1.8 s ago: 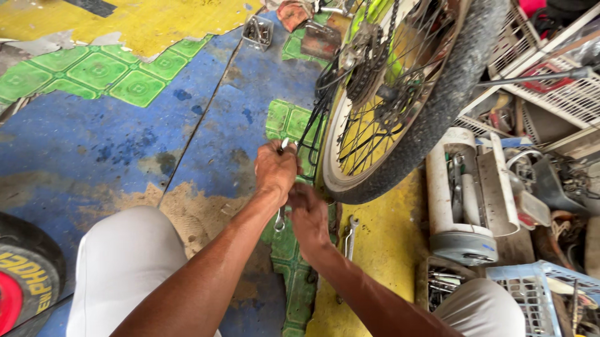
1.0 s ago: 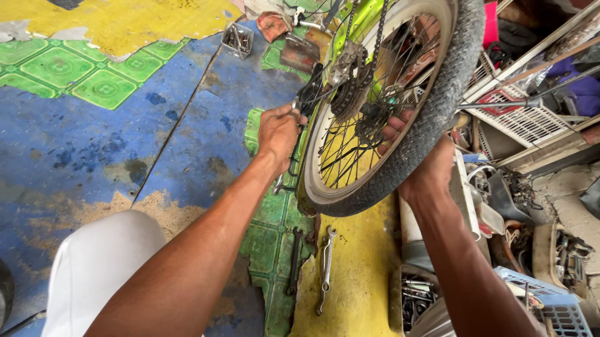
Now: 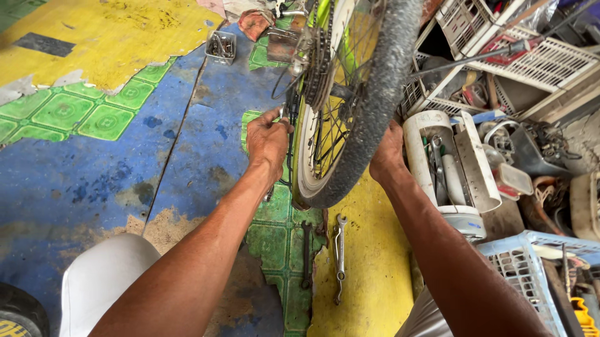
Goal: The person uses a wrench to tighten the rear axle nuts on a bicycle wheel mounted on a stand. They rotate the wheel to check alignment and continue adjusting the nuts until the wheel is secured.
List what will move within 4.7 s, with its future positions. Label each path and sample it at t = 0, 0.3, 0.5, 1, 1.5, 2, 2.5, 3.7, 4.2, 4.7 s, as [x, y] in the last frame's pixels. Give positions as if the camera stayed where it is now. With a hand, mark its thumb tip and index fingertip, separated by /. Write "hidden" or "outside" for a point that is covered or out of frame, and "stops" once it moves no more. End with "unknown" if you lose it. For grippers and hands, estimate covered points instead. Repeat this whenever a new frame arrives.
large silver combination wrench: [275, 154] [279, 153] [280, 153] [281, 155] [286, 129] [297, 74] outside outside outside [188, 34]
left hand: [285, 121]/[285, 108] [291, 121]/[296, 121] [293, 118]/[294, 121] [294, 121]/[294, 122] [289, 112]/[294, 115] [287, 35]/[300, 36] outside outside outside [200, 32]/[196, 38]
right hand: [374, 113]/[366, 114] [360, 119]/[353, 111] [358, 120]/[349, 106] [357, 116]/[349, 106] [392, 115]/[380, 117] [397, 54]/[365, 69] outside outside [210, 1]/[226, 19] [222, 35]/[237, 48]

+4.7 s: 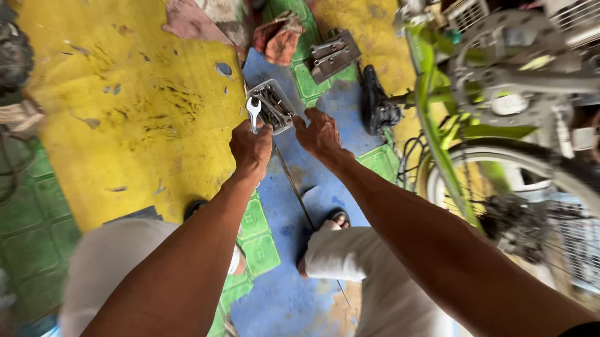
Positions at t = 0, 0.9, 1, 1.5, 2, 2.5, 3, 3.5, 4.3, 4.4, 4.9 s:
large silver combination wrench: [255, 134] [257, 120] [257, 119] [258, 117] [259, 118] [260, 118] [260, 119] [259, 119] [252, 120] stops
left hand: [269, 127]/[261, 129] [268, 106]/[260, 114] [266, 106]/[259, 115] [268, 106]/[259, 115] [270, 107]/[262, 116] [270, 107]/[262, 118] [269, 107]/[260, 116] [270, 108]/[262, 117] [259, 101]/[256, 113] [260, 100]/[260, 107] [258, 106]/[255, 111]
right hand: [293, 117]/[305, 112] [272, 114]/[286, 100] [276, 112]/[287, 98] [292, 103]/[290, 94] [282, 100]/[287, 97] [273, 109]/[285, 88] [286, 100]/[287, 81] [284, 97]/[281, 88] [270, 117]/[270, 100] [270, 114]/[270, 98] [281, 107]/[288, 89]

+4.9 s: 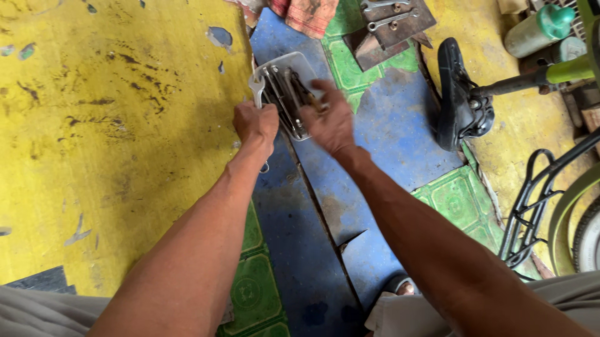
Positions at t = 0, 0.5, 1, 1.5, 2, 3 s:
right hand: [305, 109]/[314, 84] [308, 111]/[313, 109] [292, 120]/[305, 114] [317, 110]/[322, 109] [295, 119]/[300, 107] [291, 118]/[294, 117]

